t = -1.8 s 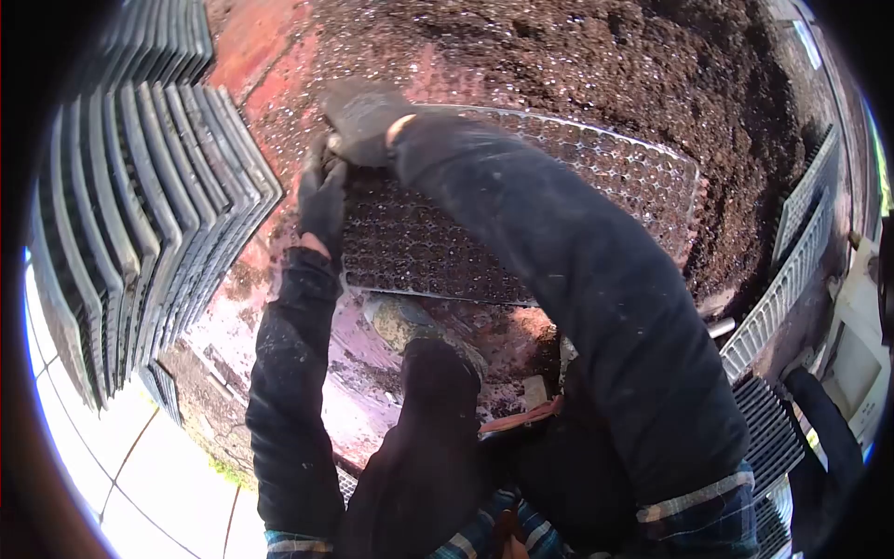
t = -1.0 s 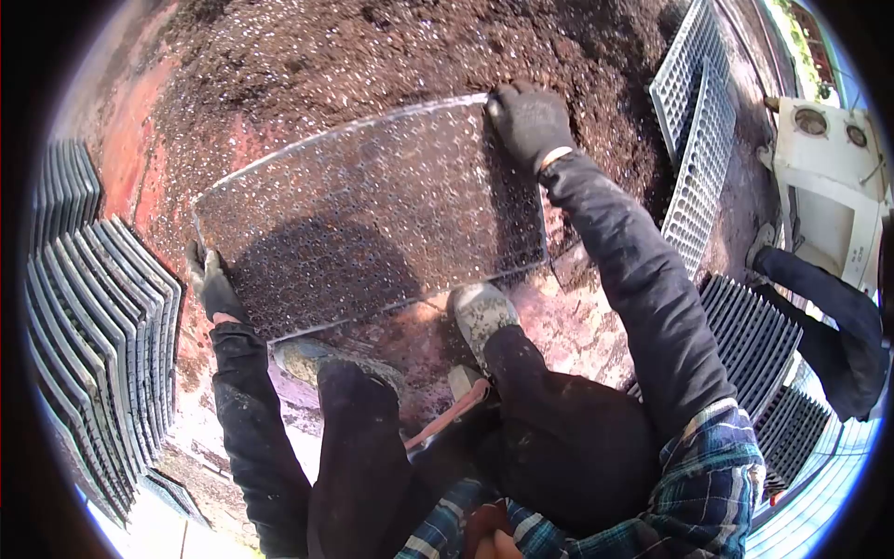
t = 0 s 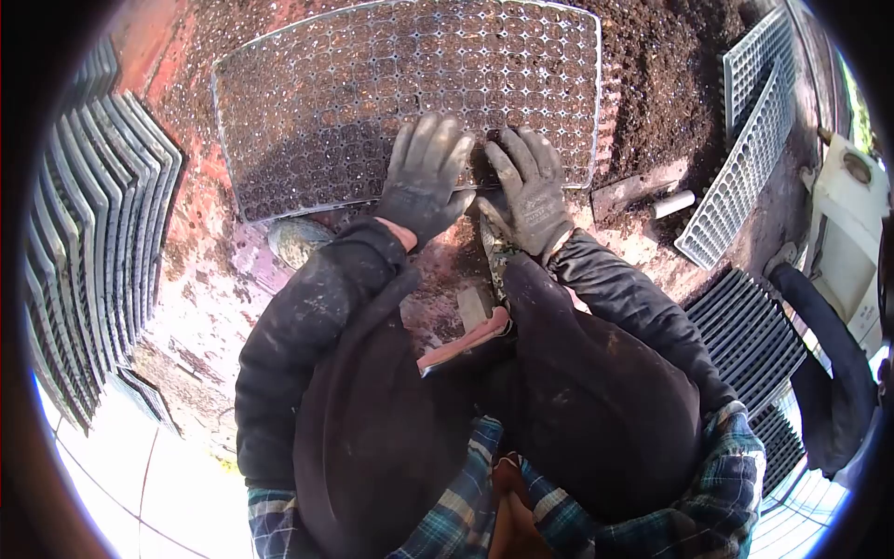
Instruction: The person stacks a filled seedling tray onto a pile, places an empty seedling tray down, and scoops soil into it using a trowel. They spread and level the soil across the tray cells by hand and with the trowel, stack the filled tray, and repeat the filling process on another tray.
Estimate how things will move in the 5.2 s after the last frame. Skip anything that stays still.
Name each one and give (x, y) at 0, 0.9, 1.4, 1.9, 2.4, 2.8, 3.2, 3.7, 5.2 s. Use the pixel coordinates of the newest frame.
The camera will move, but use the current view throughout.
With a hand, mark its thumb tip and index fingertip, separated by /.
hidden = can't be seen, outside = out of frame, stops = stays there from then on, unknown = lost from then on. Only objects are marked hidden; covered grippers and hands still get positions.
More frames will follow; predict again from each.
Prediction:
soil-filled seedling tray: (412, 105) (411, 99) (406, 102) (381, 38) hidden hidden hidden hidden hidden
gray plastic seedling tray: (745, 168) (745, 168) (745, 168) (745, 168) (745, 168) (745, 168) (745, 168) (745, 168) (771, 195)
left hand: (469, 193)/(473, 137) (246, 227)/(222, 199) (228, 222)/(242, 212) (92, 268)/(103, 242) unknown
right hand: (489, 202)/(492, 144) (597, 190)/(625, 158) (603, 186)/(595, 181) (750, 210)/(731, 174) unknown

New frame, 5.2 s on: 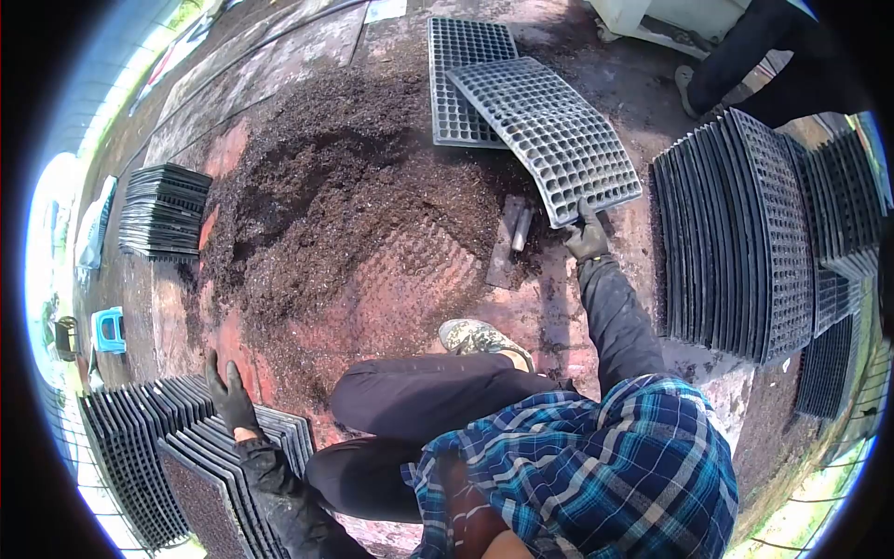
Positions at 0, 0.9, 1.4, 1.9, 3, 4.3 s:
gray plastic seedling tray: (548, 133) (200, 350) (207, 351) (248, 332) (252, 347) (266, 344)
flat rectangular trowel: (511, 238) (511, 238) (511, 238) (509, 240) (422, 239) (400, 214)
left hand: (228, 365)/(212, 353) (248, 369)/(243, 354) (244, 372)/(237, 362) (243, 390)/(227, 378) (229, 403)/(230, 393) (250, 412)/(229, 401)
right hand: (583, 203)/(576, 195) (415, 307)/(400, 281) (413, 299)/(407, 272) (522, 242)/(511, 234) (434, 246)/(436, 231) (378, 226)/(384, 205)

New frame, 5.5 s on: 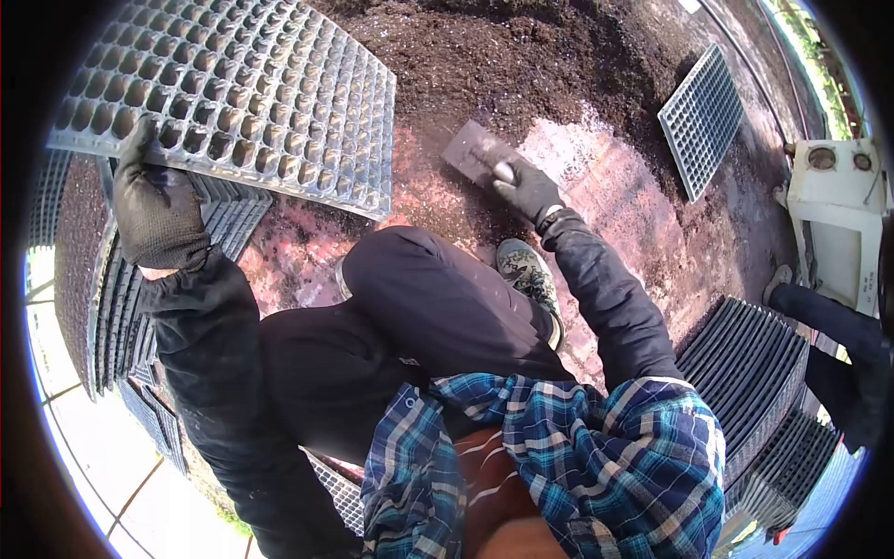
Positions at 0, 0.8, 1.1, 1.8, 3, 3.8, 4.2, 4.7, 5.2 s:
gray plastic seedling tray: (237, 91) (238, 102) (205, 108) (175, 151) (202, 106) (215, 97) (222, 84) (207, 90) (226, 99)
flat rectangular trowel: (492, 165) (496, 183) (478, 177) (353, 129) (453, 57) (457, 114) (454, 215) (495, 85) (548, 190)
left hand: (162, 156)/(149, 119) (174, 148)/(156, 123) (132, 166)/(125, 134) (104, 245)/(91, 234) (141, 204)/(132, 177) (148, 170)/(150, 148) (148, 173)/(151, 128) (147, 166)/(146, 133) (147, 139)/(165, 116)
right hand: (498, 186)/(505, 167) (494, 186)/(509, 174) (483, 184)/(484, 170) (359, 112)/(370, 114) (460, 44)/(475, 48) (464, 101)/(478, 109) (447, 206)/(453, 206) (510, 77)/(515, 70) (561, 196)/(569, 184)

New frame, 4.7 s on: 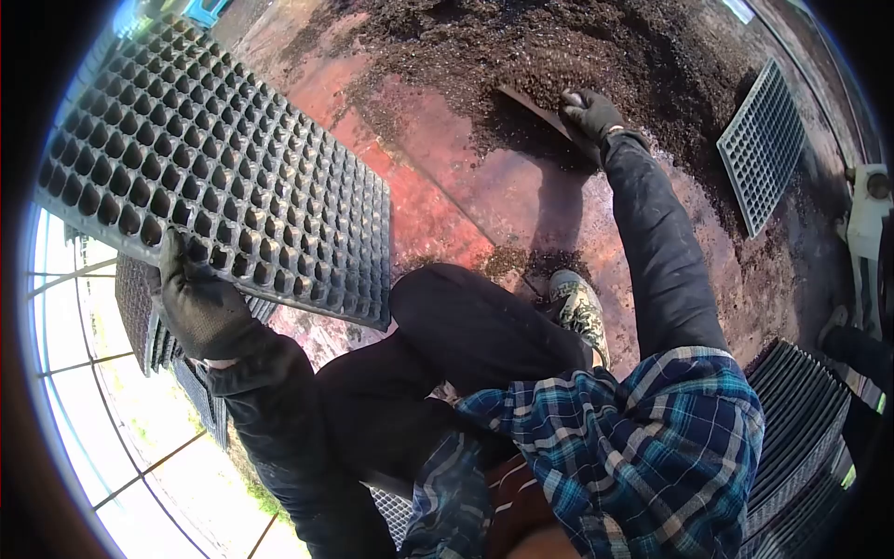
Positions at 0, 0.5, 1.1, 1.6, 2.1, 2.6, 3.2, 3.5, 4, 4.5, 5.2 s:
gray plastic seedling tray: (230, 175) (255, 176) (333, 203) (383, 212) (423, 200) (442, 196) (431, 208) (437, 206) (440, 200) (440, 212) (473, 195)
flat rectangular trowel: (549, 117) (604, 237) (617, 275) (667, 224) (630, 107) (598, 86) (538, 140) (512, 109) (566, 68) (561, 124) (631, 84)
left hand: (184, 261)/(176, 228) (178, 233)/(193, 202) (180, 185)/(203, 168) (271, 211)/(283, 204) (342, 227)/(366, 223) (360, 216)/(380, 211) (351, 234)/(367, 231) (365, 240)/(381, 240) (366, 235)/(382, 232) (371, 243)/(389, 238) (432, 231)/(458, 236)
right hand: (564, 109)/(569, 100) (617, 244)/(626, 230) (620, 287)/(627, 278) (667, 223)/(665, 198) (612, 109)/(624, 102) (580, 92)/(589, 92) (492, 163)/(500, 158) (509, 145)/(505, 137) (534, 73)/(543, 64) (519, 151)/(520, 145) (618, 109)/(619, 94)

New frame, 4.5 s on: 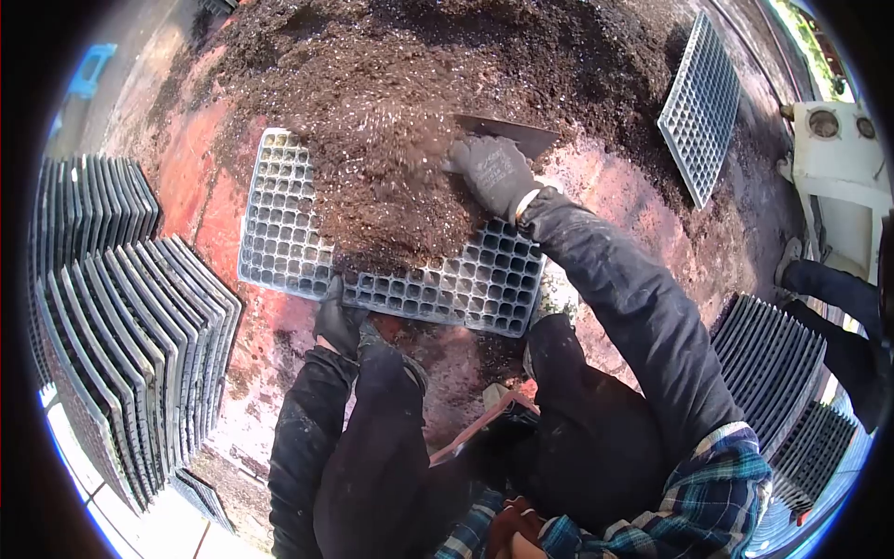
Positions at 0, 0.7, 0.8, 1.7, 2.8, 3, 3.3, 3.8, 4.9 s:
gray plastic seedling tray: (394, 235) (424, 214) (423, 217) (426, 224) stops
flat rectangular trowel: (506, 137) (569, 87) (562, 77) (560, 140) (628, 208) (628, 210) (628, 210) (626, 214) (624, 218)
left hand: (336, 281)/(352, 272) (394, 260)/(419, 259) (392, 263)/(415, 267) (379, 254)/(372, 244) (551, 243)/(561, 217) (497, 243)/(506, 217) (404, 225)/(394, 198) (311, 135)/(279, 127) (345, 242)/(326, 216)
right hand: (468, 169)/(468, 162) (559, 113)/(558, 98) (550, 91)/(549, 81) (560, 181)/(555, 158) (627, 212)/(636, 210) stops

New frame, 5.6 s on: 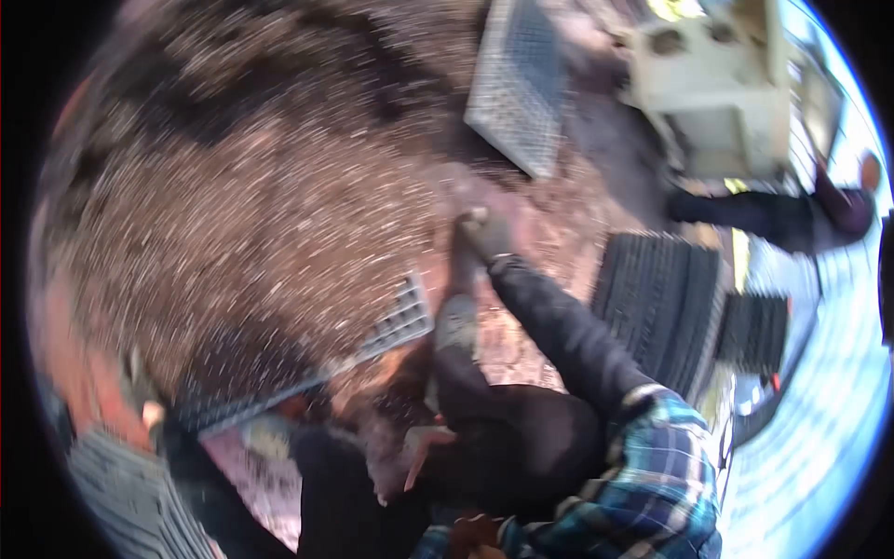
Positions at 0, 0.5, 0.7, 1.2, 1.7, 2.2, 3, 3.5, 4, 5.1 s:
left hand: (135, 353)/(125, 352) (157, 368)/(140, 351) (154, 359)/(150, 348) (186, 339)/(158, 320) (236, 370)/(223, 349) (196, 402)/(176, 391) (279, 366)/(259, 344) (157, 368)/(134, 355) (187, 411)/(158, 407) (310, 373)/(296, 325)

